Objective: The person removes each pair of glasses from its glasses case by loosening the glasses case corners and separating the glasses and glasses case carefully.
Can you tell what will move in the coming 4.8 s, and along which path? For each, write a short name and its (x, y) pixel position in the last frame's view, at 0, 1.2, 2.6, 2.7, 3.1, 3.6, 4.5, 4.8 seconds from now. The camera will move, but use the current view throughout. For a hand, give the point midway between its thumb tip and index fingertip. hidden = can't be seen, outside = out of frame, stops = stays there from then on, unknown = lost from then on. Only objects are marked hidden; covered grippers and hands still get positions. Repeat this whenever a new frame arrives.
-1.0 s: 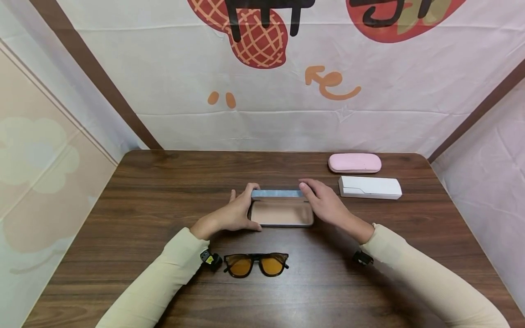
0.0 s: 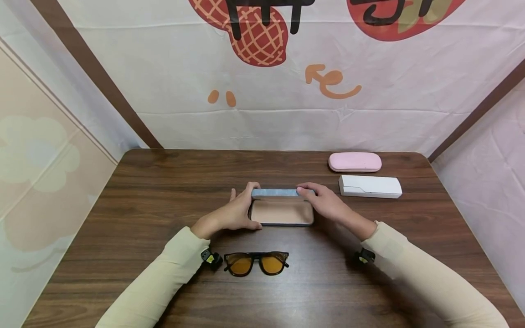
right hand: (287, 187) (283, 194) (284, 206) (285, 212) (285, 216) (284, 207) stops

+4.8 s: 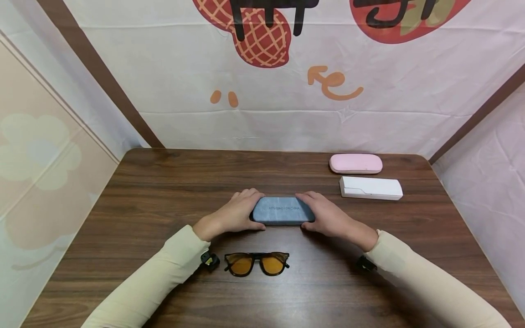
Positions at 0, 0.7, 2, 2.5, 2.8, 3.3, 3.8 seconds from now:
blue glasses case: (282, 210) (276, 205) (253, 174) (248, 165) (245, 162) stops
left hand: (256, 211) (249, 207) (226, 174) (221, 165) (219, 163) stops
right hand: (287, 208) (281, 203) (259, 171) (254, 163) (250, 161) stops

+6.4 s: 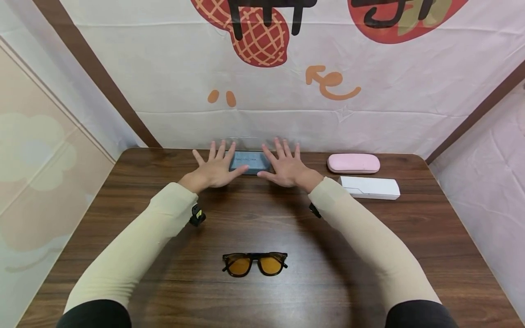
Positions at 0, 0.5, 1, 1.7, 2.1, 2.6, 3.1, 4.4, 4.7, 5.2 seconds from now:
left hand: (231, 154) (242, 155) (258, 158) (285, 166) (297, 171) (307, 173) (324, 178) (336, 187) stops
right hand: (250, 158) (263, 160) (276, 165) (302, 170) (313, 174) (326, 176) (339, 176) (367, 189) stops

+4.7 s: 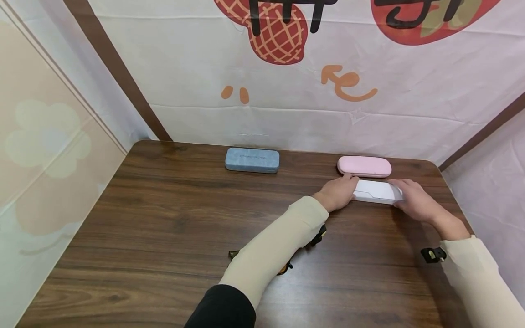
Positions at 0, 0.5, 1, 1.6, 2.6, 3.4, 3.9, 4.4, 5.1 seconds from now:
white glasses case: (377, 192) (378, 192) (374, 193) (364, 191) (329, 193) (305, 191) stops
left hand: (344, 190) (344, 191) (342, 192) (328, 188) (296, 190) (271, 189) stops
right hand: (380, 192) (381, 192) (378, 193) (368, 190) (335, 191) (309, 190) stops

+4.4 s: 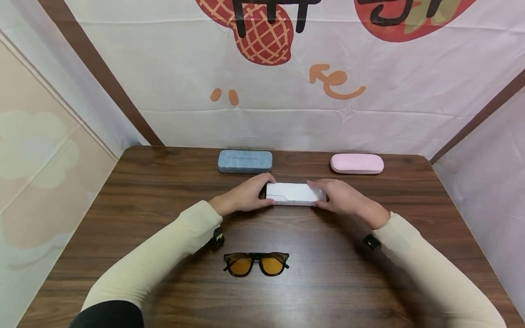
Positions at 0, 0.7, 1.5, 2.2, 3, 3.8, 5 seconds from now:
right hand: (299, 192) (302, 193) (301, 194) (303, 186) (304, 182) (306, 177) (312, 169)

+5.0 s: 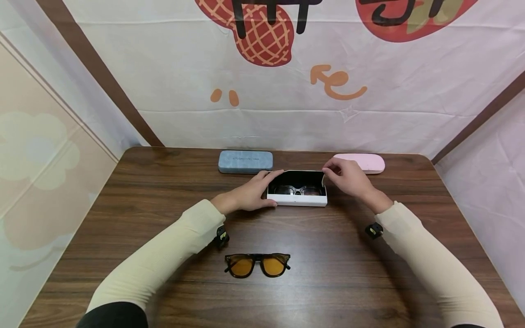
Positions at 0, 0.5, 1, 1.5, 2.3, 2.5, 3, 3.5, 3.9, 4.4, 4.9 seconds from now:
right hand: (312, 170) (316, 164) (304, 173) (291, 183) (286, 190) (285, 190) (286, 191) (286, 189) (286, 187) (286, 185) (287, 181)

